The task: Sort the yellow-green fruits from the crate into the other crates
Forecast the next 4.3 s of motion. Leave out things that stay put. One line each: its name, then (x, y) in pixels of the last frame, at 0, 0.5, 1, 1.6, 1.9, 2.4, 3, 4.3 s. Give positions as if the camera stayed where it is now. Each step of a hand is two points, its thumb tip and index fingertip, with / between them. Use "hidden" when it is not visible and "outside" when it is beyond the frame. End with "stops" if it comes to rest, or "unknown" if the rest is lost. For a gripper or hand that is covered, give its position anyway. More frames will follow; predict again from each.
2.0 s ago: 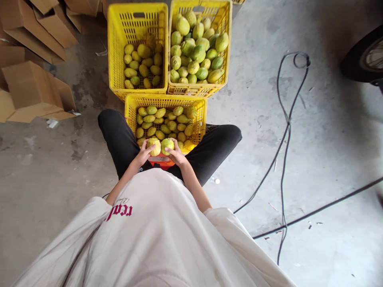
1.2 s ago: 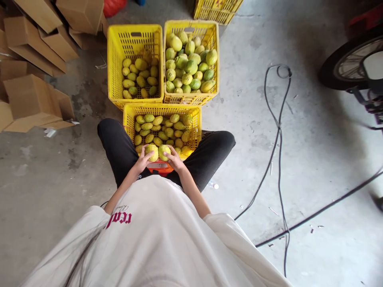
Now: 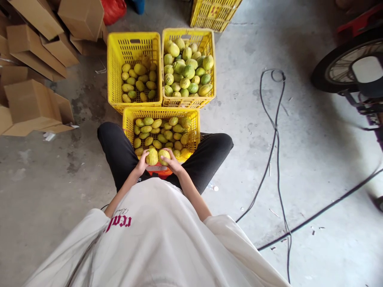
right hand: (159, 156)/(162, 150) (161, 154)/(162, 150) (161, 155)/(163, 149) (161, 155)/(163, 150) (161, 152)/(164, 149) (165, 148)/(167, 148) (160, 152)/(167, 149) (173, 153)/(169, 150)

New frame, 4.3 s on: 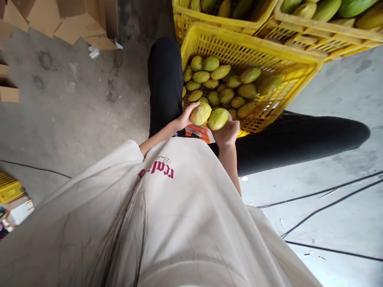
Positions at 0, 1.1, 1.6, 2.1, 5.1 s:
yellow oval fruit: (200, 113) (220, 31) outside hidden hidden
yellow-green oval fruit: (218, 119) hidden outside stops
shallow yellow plastic crate: (238, 84) (238, 84) (238, 84) (231, 80) (219, 94)
left hand: (197, 102)/(204, 104) (226, 0)/(221, 11) (214, 93)/(207, 92) (195, 127)/(196, 124) (195, 129)/(197, 127)

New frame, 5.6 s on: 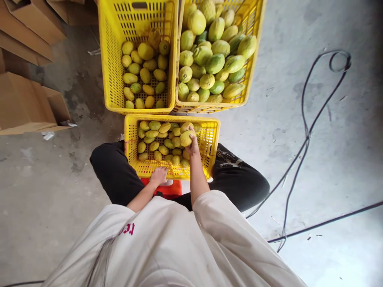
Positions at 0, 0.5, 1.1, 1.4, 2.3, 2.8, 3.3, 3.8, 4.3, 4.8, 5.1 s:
pale round yellow fruit: (187, 128) (177, 155) (151, 167) (154, 168) (157, 165) (157, 166) (155, 165) (157, 168) (157, 162) (158, 165) (159, 165)
bumpy yellow-green fruit: (186, 139) (192, 178) (181, 178) (172, 173) (173, 168) (174, 167) (172, 170) (175, 172) stops
left hand: (165, 177)/(168, 173) (171, 161)/(175, 155) (150, 160)/(153, 156) (149, 160)/(157, 157) (152, 161)/(159, 153) (159, 165)/(156, 155) (151, 160)/(159, 152) (159, 164)/(160, 160) (156, 160)/(154, 151) (158, 164)/(158, 157) (157, 166)/(157, 155)
right hand: (188, 130)/(185, 126) (198, 177)/(183, 160) (183, 168)/(177, 166) (178, 176)/(174, 165) (174, 166)/(171, 162) (177, 164)/(171, 160) (175, 171)/(173, 162) (171, 173)/(171, 163) (178, 163)/(170, 158) (174, 171)/(173, 161) (172, 172)/(173, 159)

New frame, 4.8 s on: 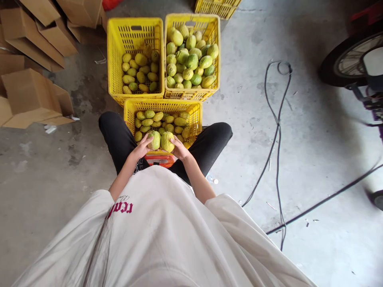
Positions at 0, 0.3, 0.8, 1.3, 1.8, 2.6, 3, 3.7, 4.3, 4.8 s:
left hand: (154, 136)/(154, 133) (153, 137)/(153, 132) (155, 137)/(154, 126) (153, 137)/(155, 132) (154, 135)/(154, 127) (148, 134)/(152, 131) (152, 137)/(152, 129) (151, 135)/(152, 128) (151, 136)/(154, 130) (153, 136)/(150, 125)
right hand: (168, 138)/(167, 136) (166, 139)/(167, 135) (167, 141)/(166, 137) (166, 140)/(167, 133) (170, 135)/(165, 134) (173, 135)/(164, 131) (167, 140)/(164, 136) (174, 133)/(167, 131) stops

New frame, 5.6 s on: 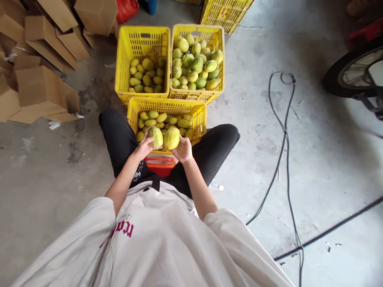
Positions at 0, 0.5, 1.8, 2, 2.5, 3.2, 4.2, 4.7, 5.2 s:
left hand: (156, 137)/(154, 122) (153, 139)/(154, 133) (154, 139)/(154, 135) (152, 140)/(152, 133) (161, 149)/(157, 134) (153, 139)/(152, 136) (154, 137)/(155, 133) (154, 138)/(156, 135) (157, 139)/(156, 135)
right hand: (176, 135)/(171, 130) (172, 139)/(173, 132) (175, 139)/(172, 133) (174, 140)/(175, 135) (169, 144)/(176, 133) (173, 139)/(173, 135) (171, 142)/(173, 137) (168, 141)/(172, 138) (173, 143)/(173, 137)

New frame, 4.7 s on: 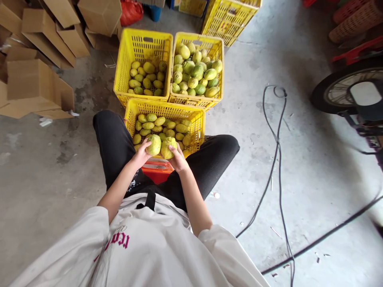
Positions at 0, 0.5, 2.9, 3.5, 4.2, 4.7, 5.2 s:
shallow yellow plastic crate: (165, 129) (165, 129) (163, 132) (166, 136) (170, 138) (164, 131) (164, 131)
greenish oval fruit: hidden hidden hidden hidden hidden (167, 138) (165, 152)
yellow oblong fruit: hidden hidden hidden hidden hidden (166, 126) (176, 137)
left hand: (152, 142)/(154, 138) (155, 143)/(154, 138) (166, 158)/(159, 161) (162, 162)/(162, 164) (163, 165)/(163, 167) (162, 136)/(157, 138) (172, 159)/(162, 145)

